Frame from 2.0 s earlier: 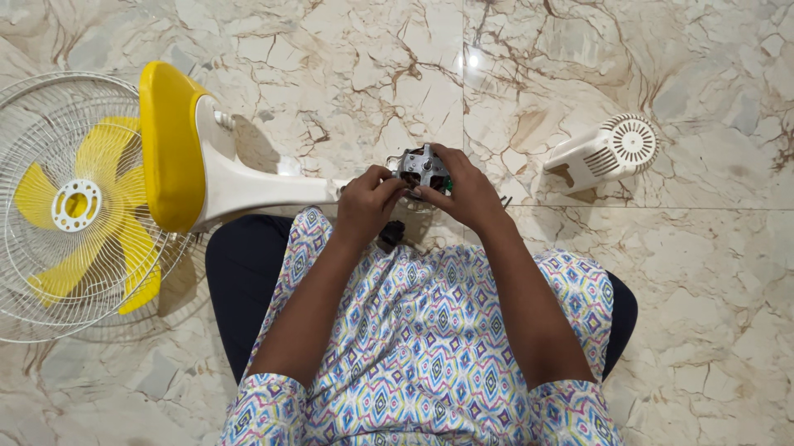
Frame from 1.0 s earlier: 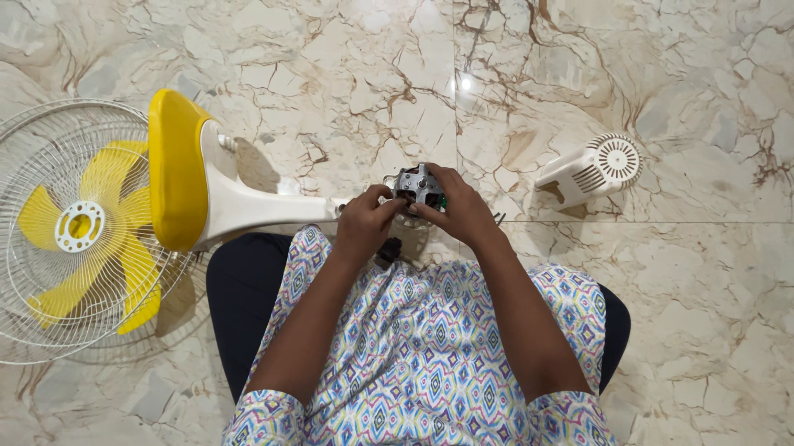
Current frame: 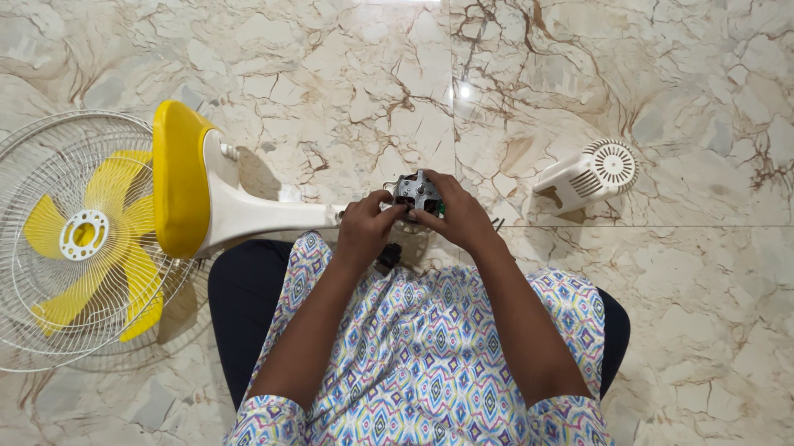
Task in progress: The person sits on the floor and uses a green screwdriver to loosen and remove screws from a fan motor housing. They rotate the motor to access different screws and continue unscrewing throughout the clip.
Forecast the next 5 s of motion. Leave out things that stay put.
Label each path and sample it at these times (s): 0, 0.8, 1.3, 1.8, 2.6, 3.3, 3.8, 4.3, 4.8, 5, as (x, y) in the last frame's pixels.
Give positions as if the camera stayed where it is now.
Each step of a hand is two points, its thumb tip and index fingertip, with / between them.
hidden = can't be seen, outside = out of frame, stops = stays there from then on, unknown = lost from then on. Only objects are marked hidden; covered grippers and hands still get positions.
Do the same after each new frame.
left hand: (396, 217)/(402, 206) (401, 214)/(398, 205) (393, 213)/(400, 205) (402, 219)/(399, 205) (393, 216)/(400, 206) (403, 215)/(397, 206) (398, 217)/(399, 207) (402, 214)/(396, 207) (394, 218)/(388, 213) (434, 263)/(430, 255)

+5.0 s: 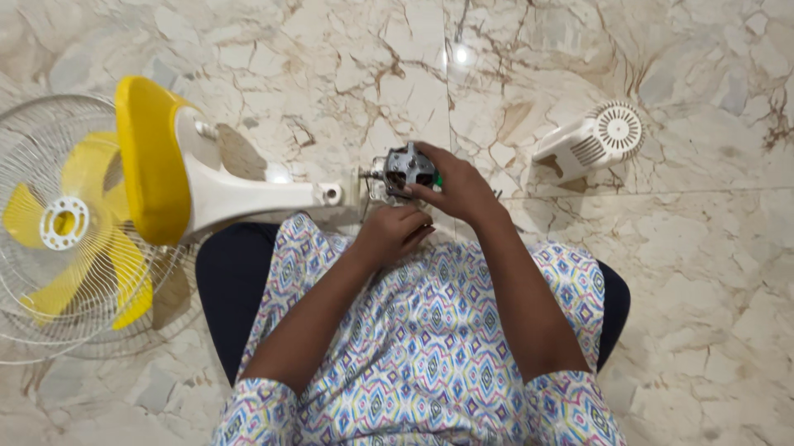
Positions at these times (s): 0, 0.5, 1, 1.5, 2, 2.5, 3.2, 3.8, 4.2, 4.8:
grey metal fan motor: (409, 171) (411, 176) (408, 178) (404, 183) (404, 190) stops
green-handled screwdriver: (439, 181) (440, 184) (438, 186) (434, 194) (452, 155) (411, 161) (410, 162) (410, 163) (396, 148) (401, 143)
left hand: (429, 233)/(425, 224) (441, 234)/(450, 218) (398, 210)/(376, 162) (411, 213)/(382, 157) (411, 224)/(378, 158) (411, 219)/(385, 165) stops
right hand: (411, 191)/(419, 143) (414, 197)/(422, 148) (409, 203)/(418, 156) (405, 205)/(414, 165) (499, 128)/(494, 147) (432, 137)/(431, 166) (430, 144)/(432, 174) (417, 138)/(413, 163) (424, 139)/(415, 152) (422, 145)/(418, 149)

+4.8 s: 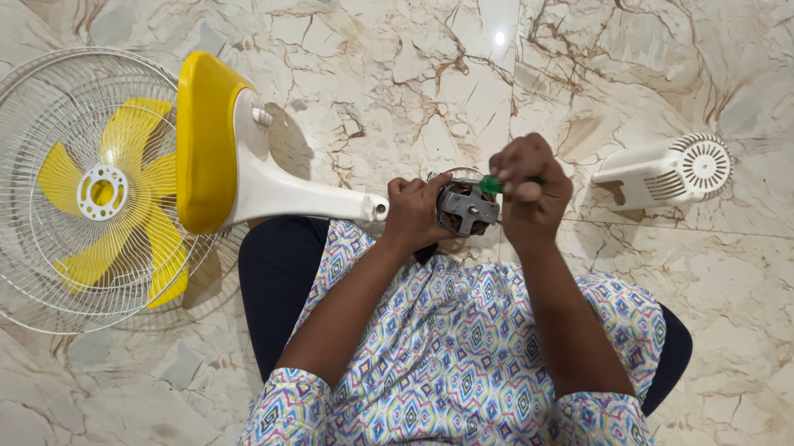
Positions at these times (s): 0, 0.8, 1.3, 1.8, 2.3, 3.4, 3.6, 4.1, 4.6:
green-handled screwdriver: (493, 185) (476, 184) (489, 190) (497, 179) (484, 186) (476, 185) (477, 181) stops
right hand: (524, 200)/(506, 188) (525, 190)/(497, 193) (561, 188)/(517, 209) (498, 177)/(515, 164) (501, 198)/(496, 175) (483, 194)/(484, 177) (487, 190)/(484, 172) (495, 197)/(487, 174) (488, 203)/(482, 186)

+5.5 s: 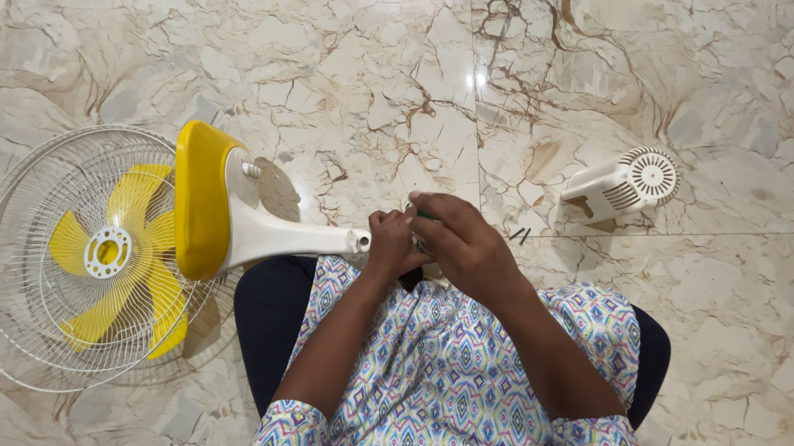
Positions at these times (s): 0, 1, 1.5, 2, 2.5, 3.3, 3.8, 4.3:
grey metal fan motor: (426, 238) (431, 233) (435, 233) (433, 232) (437, 233) (439, 231) stops
green-handled screwdriver: (424, 214) (445, 197) (446, 195) (436, 209) (440, 206) (443, 203) (446, 204) (457, 202)
right hand: (426, 240)/(417, 223) (433, 222)/(431, 201) (445, 218)/(430, 196) (438, 228)/(435, 214) (452, 217)/(444, 188) (455, 212)/(445, 191) (465, 210)/(450, 195) (474, 217)/(469, 202)

